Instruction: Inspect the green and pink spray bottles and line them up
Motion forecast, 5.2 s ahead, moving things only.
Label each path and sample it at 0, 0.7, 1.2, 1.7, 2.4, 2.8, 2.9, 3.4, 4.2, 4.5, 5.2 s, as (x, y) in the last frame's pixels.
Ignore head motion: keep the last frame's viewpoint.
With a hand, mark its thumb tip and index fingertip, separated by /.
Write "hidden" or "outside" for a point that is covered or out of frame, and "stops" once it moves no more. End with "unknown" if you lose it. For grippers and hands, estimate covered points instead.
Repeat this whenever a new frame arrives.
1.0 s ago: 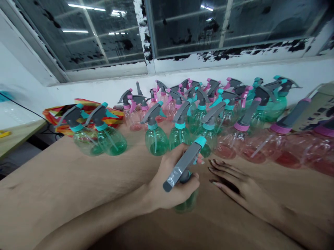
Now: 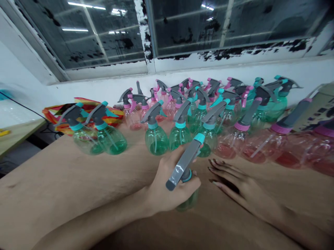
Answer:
left hand: (192, 174)/(199, 150) (194, 170)/(201, 155) (194, 169)/(196, 157) (194, 170)/(199, 151) (194, 168)/(198, 158) (192, 171)/(194, 164) (192, 171)/(195, 163) (194, 170)/(197, 159) (201, 171)/(199, 149) (203, 174)/(193, 142) unknown

